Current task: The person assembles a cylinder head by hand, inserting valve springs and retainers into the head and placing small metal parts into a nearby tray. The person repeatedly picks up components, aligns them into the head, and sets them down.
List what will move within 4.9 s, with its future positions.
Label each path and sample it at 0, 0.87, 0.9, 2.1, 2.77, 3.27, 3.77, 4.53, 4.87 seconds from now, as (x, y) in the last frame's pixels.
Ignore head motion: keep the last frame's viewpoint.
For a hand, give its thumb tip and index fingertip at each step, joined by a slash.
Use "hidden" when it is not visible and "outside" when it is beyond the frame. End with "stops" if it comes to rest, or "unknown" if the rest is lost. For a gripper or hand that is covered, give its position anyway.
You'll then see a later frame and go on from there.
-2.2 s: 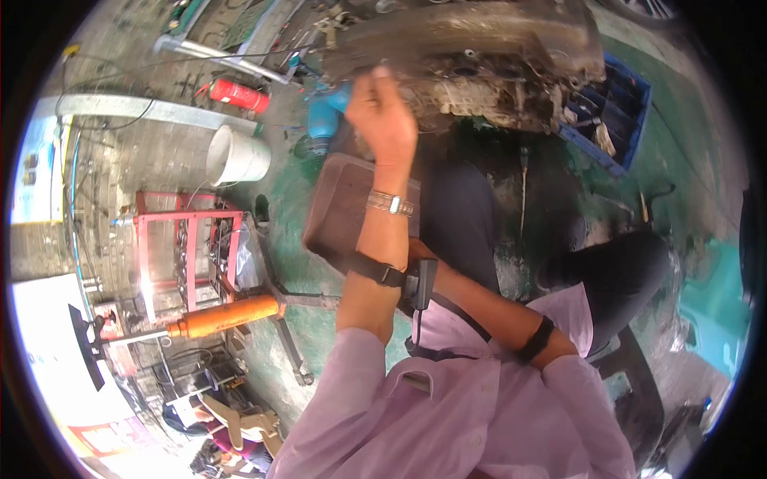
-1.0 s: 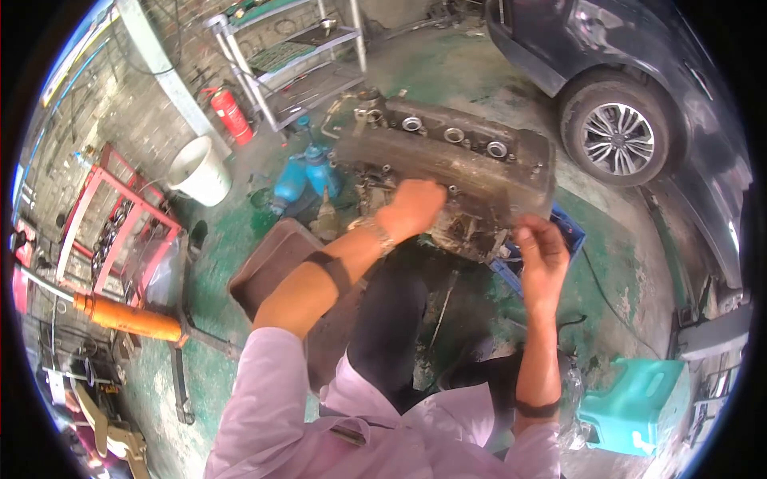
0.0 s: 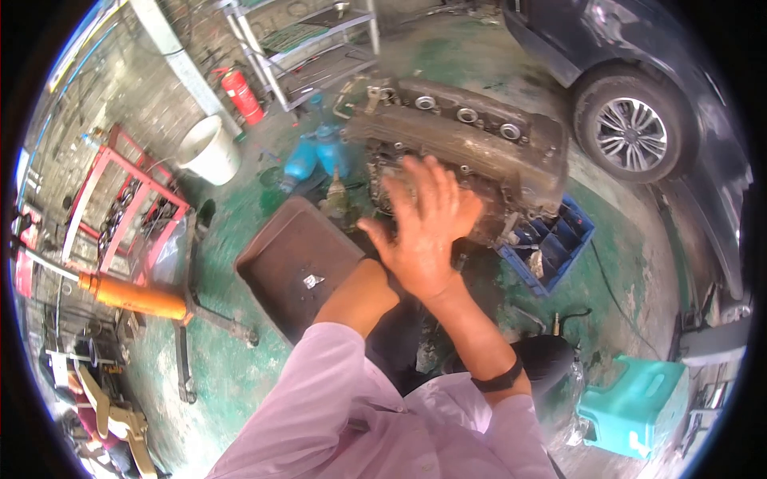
left hand: (450, 211)/(444, 212) (463, 128)/(454, 121) (461, 124)/(451, 116) (420, 108)/(409, 102) (421, 109)/(409, 98) (432, 114)/(421, 102) (445, 120)/(439, 117) (452, 124)/(445, 120) (455, 124)/(450, 119)
right hand: (370, 224)/(388, 177) (571, 171)/(592, 163) (570, 169)/(590, 161) (547, 168)/(560, 160) (546, 169)/(558, 162) (557, 173)/(561, 166) (561, 174)/(567, 166) (547, 148)/(551, 130) (528, 148)/(528, 139)

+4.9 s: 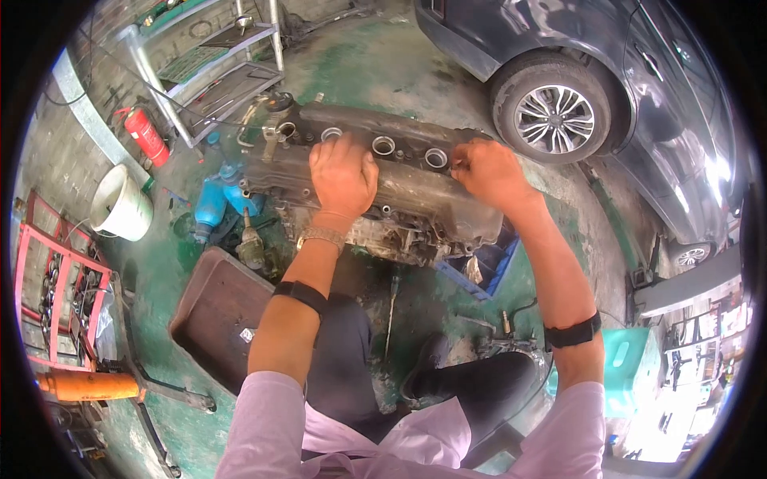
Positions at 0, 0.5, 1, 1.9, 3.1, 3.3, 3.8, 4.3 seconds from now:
right hand: (457, 170)/(455, 159) (454, 168)/(457, 159) (455, 166)/(459, 158) (454, 167)/(460, 159) (404, 157)/(408, 151) (402, 153)/(408, 150) (406, 155)/(401, 152) (421, 151)/(414, 142)

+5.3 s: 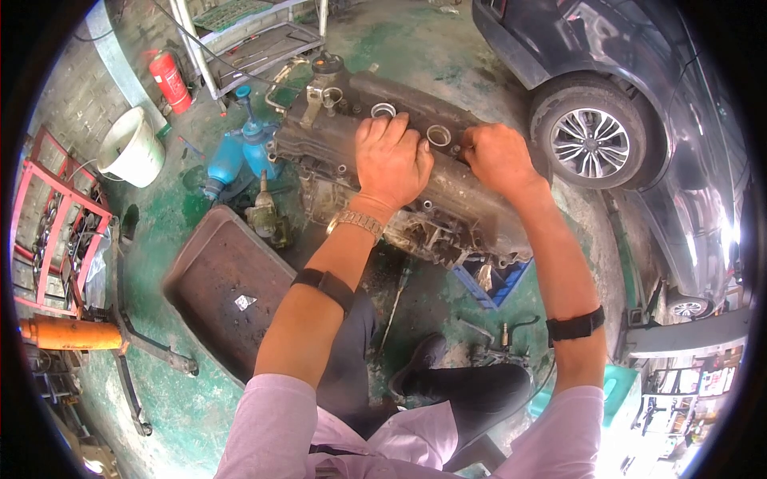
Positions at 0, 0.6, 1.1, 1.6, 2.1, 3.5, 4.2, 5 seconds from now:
left hand: (423, 145)/(417, 136) (421, 145)/(417, 137) (419, 144)/(415, 135) (411, 143)/(406, 137) (388, 139)/(381, 128) (379, 117)/(367, 107) (397, 130)/(387, 124) (395, 128)/(385, 118)
right hand: (471, 153)/(469, 146) (471, 153)/(468, 148) (504, 139)/(503, 118) (541, 170)/(545, 163) (534, 168)/(542, 162) (525, 161)/(531, 158) stops

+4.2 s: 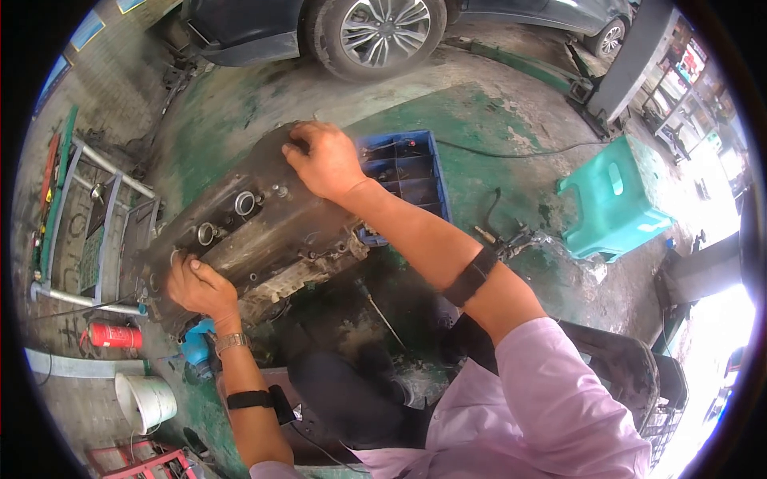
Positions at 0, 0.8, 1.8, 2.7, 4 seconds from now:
left hand: (193, 259)/(193, 255) (190, 260)/(189, 253) (187, 260)/(183, 256) (192, 258)/(184, 256) (179, 262)/(171, 260)
right hand: (286, 149)/(294, 138) (284, 151)/(292, 140) (291, 161)/(295, 152) (349, 220)/(351, 187) (369, 163)/(372, 160)

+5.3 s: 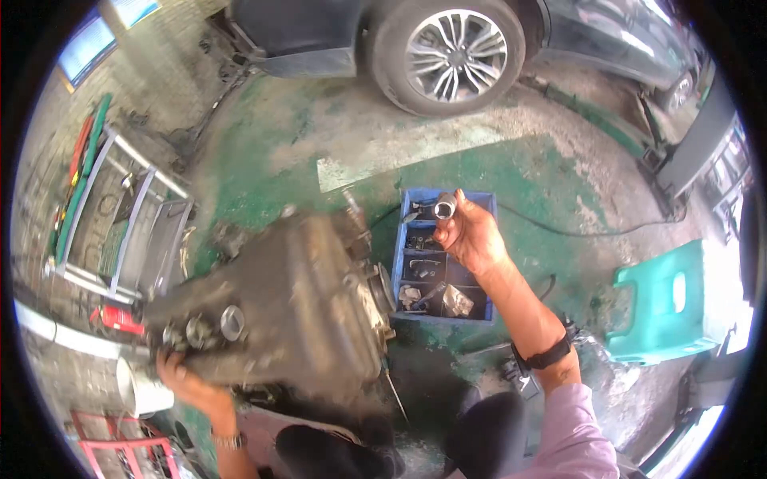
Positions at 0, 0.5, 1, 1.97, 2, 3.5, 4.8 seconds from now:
short chrome socket: (445, 208) (308, 263) (211, 303) (195, 332) (196, 332) (482, 267) hidden
left hand: (182, 359)/(182, 343) (181, 317)/(180, 319) (177, 310)/(180, 316) (179, 308)/(181, 312) (178, 308)/(180, 312) (142, 320)/(147, 318) (141, 353)/(126, 334)
right hand: (460, 190)/(448, 196) (306, 221)/(311, 211) (199, 294)/(205, 276) (189, 339)/(197, 318) (190, 339)/(197, 317) (477, 263)/(485, 264) (468, 283)/(471, 280)

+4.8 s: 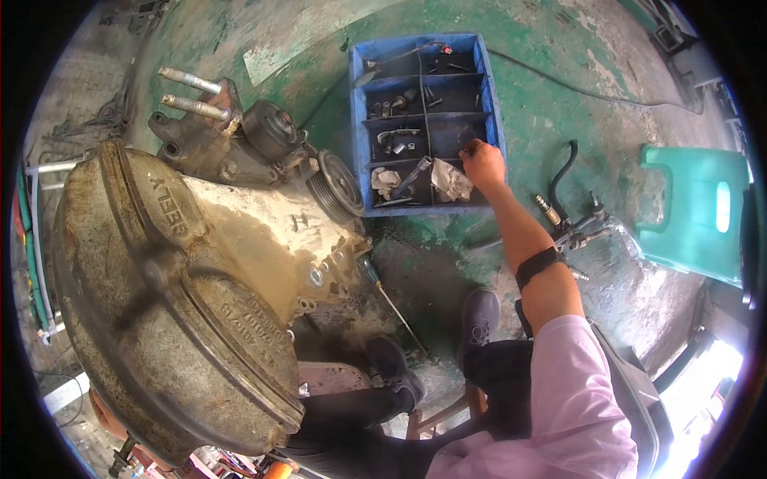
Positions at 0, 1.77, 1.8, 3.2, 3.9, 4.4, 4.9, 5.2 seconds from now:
long chrome socket wrench extension: (411, 178) (410, 157) (408, 148) hidden (81, 398) (76, 376) hidden (64, 400)
left hand: (115, 385)/(96, 374) (99, 382)/(105, 372) (99, 379)/(107, 368) (102, 347)/(112, 348) stops
right hand: (462, 153)/(466, 148) (414, 169)/(422, 160) (413, 160)/(420, 154) (59, 399)/(45, 363) (100, 376)/(86, 356) (105, 360)/(93, 338) (52, 375)/(52, 351) (71, 380)/(56, 348)

